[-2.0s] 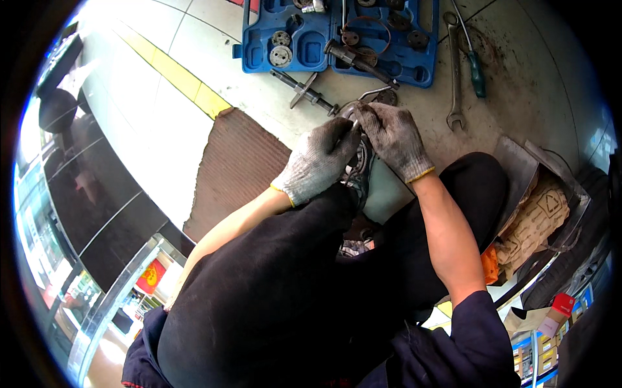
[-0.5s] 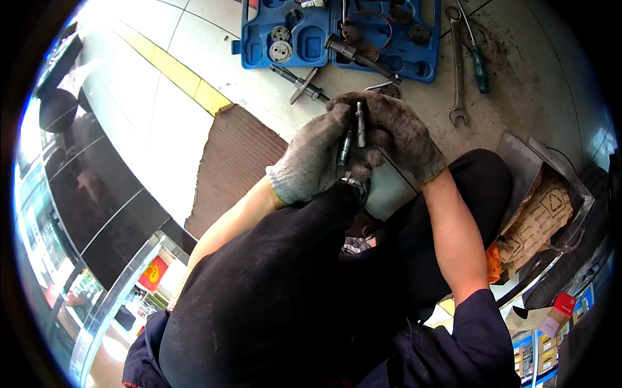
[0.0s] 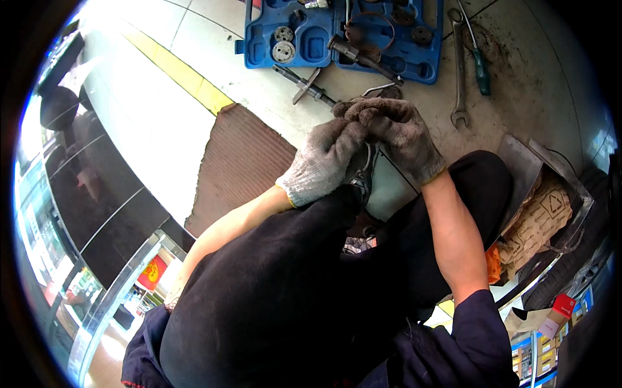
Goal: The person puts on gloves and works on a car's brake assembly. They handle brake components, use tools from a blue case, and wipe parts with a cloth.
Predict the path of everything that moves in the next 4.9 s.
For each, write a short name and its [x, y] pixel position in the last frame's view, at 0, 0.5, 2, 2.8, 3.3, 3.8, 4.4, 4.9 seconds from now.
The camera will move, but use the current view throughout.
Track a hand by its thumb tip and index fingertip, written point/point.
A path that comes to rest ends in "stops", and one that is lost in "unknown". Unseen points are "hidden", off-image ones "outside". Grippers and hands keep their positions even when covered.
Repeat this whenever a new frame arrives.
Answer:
metal caliper guide pin: [358, 116] [352, 108] [340, 106] [343, 100] [352, 106] [342, 106] [351, 97] [352, 90]
left hand: [364, 129]/[364, 132] [358, 113]/[360, 109] [328, 90]/[346, 98] [348, 96]/[352, 101] [340, 93]/[344, 103] [334, 105]/[333, 108] [361, 114]/[356, 105] [364, 98]/[358, 90]
right hand: [366, 117]/[351, 112] [372, 106]/[360, 97] [359, 130]/[355, 106] [361, 123]/[360, 103] [361, 123]/[362, 104] [358, 121]/[358, 107] [375, 122]/[362, 105] [380, 121]/[366, 101]

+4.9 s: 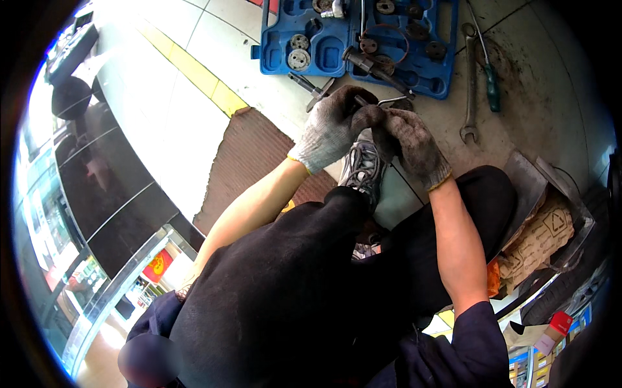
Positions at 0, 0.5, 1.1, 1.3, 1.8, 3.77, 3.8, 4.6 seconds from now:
brown printed wrapping paper: [537, 240] [537, 240] [537, 240] [537, 240] [537, 240] [473, 126] [468, 123] [447, 110]
left hand: [375, 111]/[369, 101] [342, 81]/[354, 91] [360, 109]/[360, 104] [340, 135]/[348, 112] [362, 120]/[349, 123] [386, 136]/[392, 120] [386, 136]/[390, 124] [388, 151]/[390, 142]
right hand: [389, 133]/[377, 113] [380, 137]/[372, 124] [371, 135]/[372, 114] [355, 136]/[356, 123] [355, 117]/[352, 117] [398, 139]/[408, 112] [394, 143]/[404, 115] [398, 134]/[396, 113]

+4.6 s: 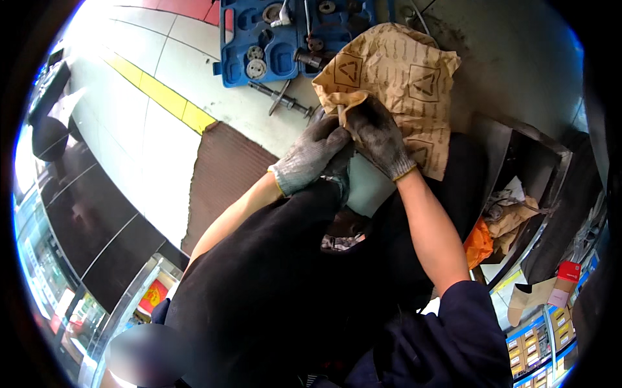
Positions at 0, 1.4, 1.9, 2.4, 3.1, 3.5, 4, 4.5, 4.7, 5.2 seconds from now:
brown printed wrapping paper: [397, 85] [374, 76] [375, 88] [368, 88] [358, 85] [376, 87] [369, 95] [365, 97] [374, 103] [382, 92]
left hand: [348, 133]/[350, 128] [334, 140]/[326, 139] [341, 141]/[337, 140] [332, 142]/[326, 136] [333, 136]/[338, 141] [340, 138]/[337, 143] [328, 143]/[322, 136] [321, 139]/[315, 128] [321, 145]/[316, 135] [329, 130]/[323, 125]
right hand: [356, 119]/[351, 100] [362, 100]/[335, 104] [343, 113]/[341, 106] [333, 119]/[330, 103] [340, 130]/[332, 105] [362, 119]/[359, 96] [339, 125]/[340, 108] [331, 136]/[333, 107] [332, 128]/[338, 111] [354, 114]/[360, 93]

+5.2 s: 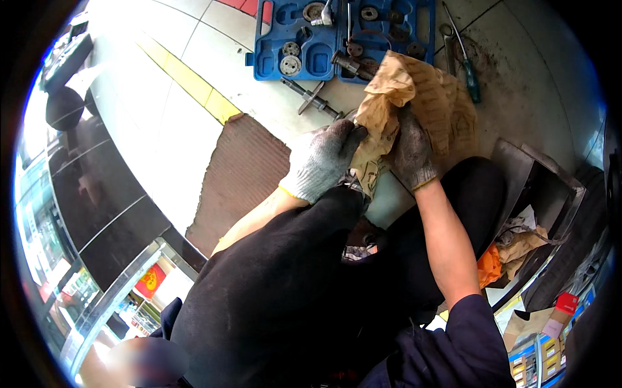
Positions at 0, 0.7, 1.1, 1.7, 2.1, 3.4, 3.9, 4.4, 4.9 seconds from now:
metal caliper guide pin: hidden [365, 134] hidden hidden hidden hidden [358, 118] [361, 110] hidden
brown printed wrapping paper: [413, 107] [407, 117] [409, 116] [409, 106] [412, 111] [401, 85] stops
left hand: [358, 138]/[352, 133] [359, 148]/[353, 138] [356, 150]/[351, 140] [353, 134]/[347, 127] [353, 149]/[351, 139] [352, 144]/[355, 130] [356, 134]/[351, 125] [350, 130]/[348, 116] [347, 143]/[352, 124]
right hand: [381, 125]/[389, 104] [370, 138]/[366, 117] [372, 125]/[372, 114] [377, 137]/[372, 112] [365, 133]/[369, 116] [364, 140]/[365, 116] [383, 116]/[380, 100] [375, 136]/[381, 107] [359, 141]/[355, 119]

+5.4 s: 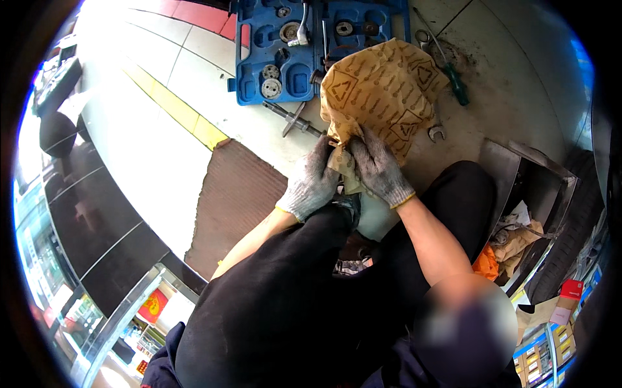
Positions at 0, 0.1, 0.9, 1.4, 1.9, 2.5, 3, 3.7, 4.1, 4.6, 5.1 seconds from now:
metal caliper guide pin: hidden hidden [324, 129] [339, 136] [342, 143] [320, 126] [315, 144] [340, 128] [342, 99] [360, 87] [381, 75]
brown printed wrapping paper: [379, 95] [372, 95] [386, 88] [381, 87] [389, 84] [379, 86] [382, 87] [387, 74] [444, 84] [465, 76] [461, 71]
left hand: [337, 158]/[332, 137] [335, 161]/[328, 139] [310, 138]/[307, 128] [323, 145]/[327, 132] [329, 152]/[327, 143] [309, 137]/[310, 128] [308, 140]/[319, 126] [327, 131]/[328, 129] [333, 101]/[332, 100] [379, 82]/[371, 80] [343, 85]/[351, 61]
right hand: [352, 152]/[350, 132] [351, 144]/[349, 126] [395, 119]/[372, 108] [354, 148]/[353, 121] [369, 134]/[372, 119] [360, 142]/[361, 114] [363, 139]/[360, 119] [373, 123]/[378, 108] [441, 96]/[431, 97] [460, 98]/[450, 91] [467, 93]/[449, 82]

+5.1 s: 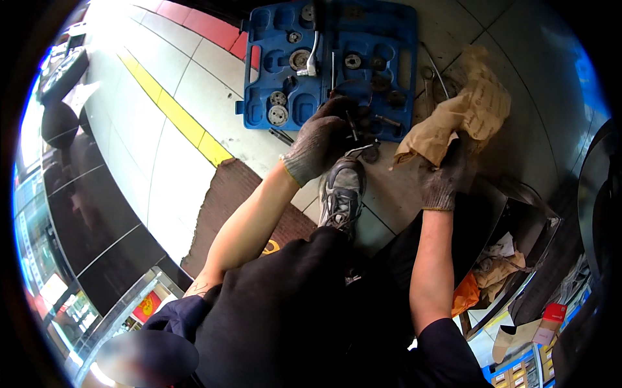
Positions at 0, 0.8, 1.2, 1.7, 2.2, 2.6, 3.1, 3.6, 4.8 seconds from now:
metal caliper guide pin: [352, 127] [350, 137] [359, 137] [369, 136] [379, 135] [379, 135] [380, 135] [373, 137] hidden
brown printed wrapping paper: [462, 112] [395, 105] [410, 109] [419, 107] [420, 112] [413, 106] [425, 114] [421, 111] [405, 105]
left hand: [349, 125]/[359, 99] [359, 148]/[358, 132] [368, 162]/[372, 146] [386, 177]/[388, 161] [365, 149]/[362, 136] [371, 168]/[370, 158] [363, 142]/[360, 132] [370, 154]/[366, 149] [376, 179]/[373, 163]
right hand: [465, 135]/[449, 121] [395, 161]/[396, 140] [375, 163]/[382, 140] [378, 157]/[386, 134] [409, 145]/[400, 129] [386, 161]/[380, 143] [419, 139]/[403, 126] [412, 138]/[404, 129] [386, 154]/[394, 139]

